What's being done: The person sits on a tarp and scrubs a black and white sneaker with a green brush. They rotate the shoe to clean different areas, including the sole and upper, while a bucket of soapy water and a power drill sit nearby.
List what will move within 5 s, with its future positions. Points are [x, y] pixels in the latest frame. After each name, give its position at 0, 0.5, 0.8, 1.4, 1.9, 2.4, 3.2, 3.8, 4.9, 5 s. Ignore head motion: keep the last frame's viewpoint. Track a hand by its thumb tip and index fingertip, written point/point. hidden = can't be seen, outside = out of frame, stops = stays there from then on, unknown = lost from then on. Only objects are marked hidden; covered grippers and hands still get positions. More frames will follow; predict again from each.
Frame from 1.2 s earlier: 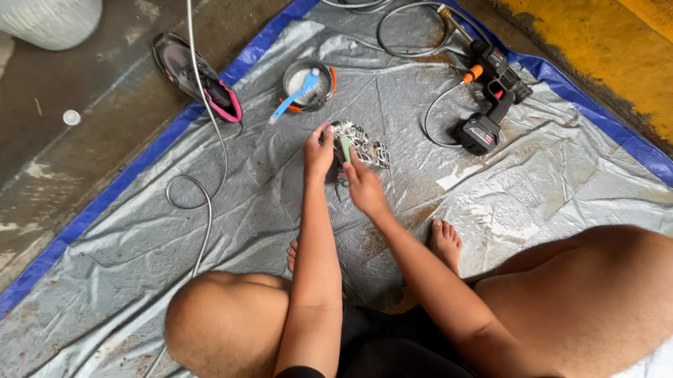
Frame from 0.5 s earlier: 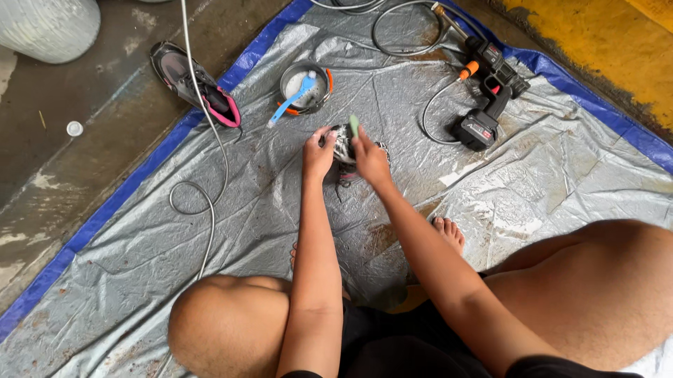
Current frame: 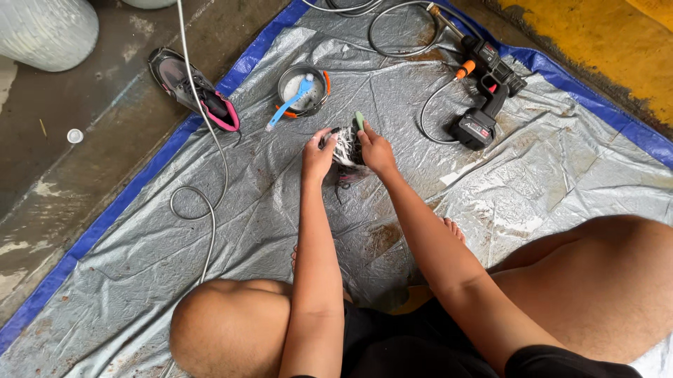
green scrub brush: [361, 123] [355, 133] [348, 154] [347, 151] [347, 157] [372, 161] [351, 147] [369, 136] [347, 142] [347, 142]
right hand: [360, 131]/[363, 122] [355, 144]/[357, 131] [355, 168]/[354, 154] [355, 166]/[353, 150] [355, 172]/[352, 156] [377, 173]/[374, 163] [360, 163]/[358, 148] [368, 151]/[369, 138] [348, 155]/[348, 143] [349, 157]/[350, 144]

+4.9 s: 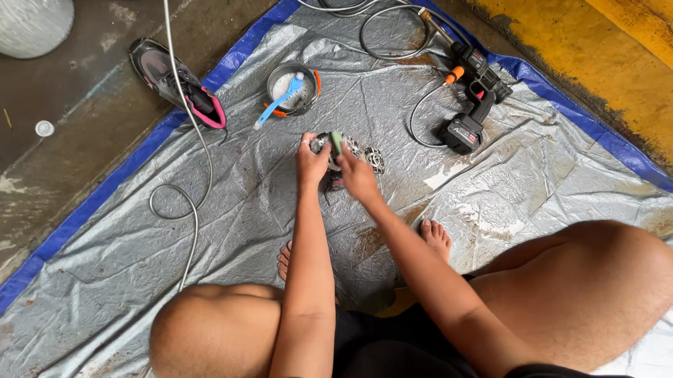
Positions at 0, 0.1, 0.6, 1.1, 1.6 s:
green scrub brush: [338, 143] [337, 143] [347, 129] [344, 127] [357, 139]
right hand: [338, 157]/[338, 144] [339, 158]/[341, 145] [347, 139]/[346, 128] [345, 140]/[346, 128] [356, 152]/[356, 140]

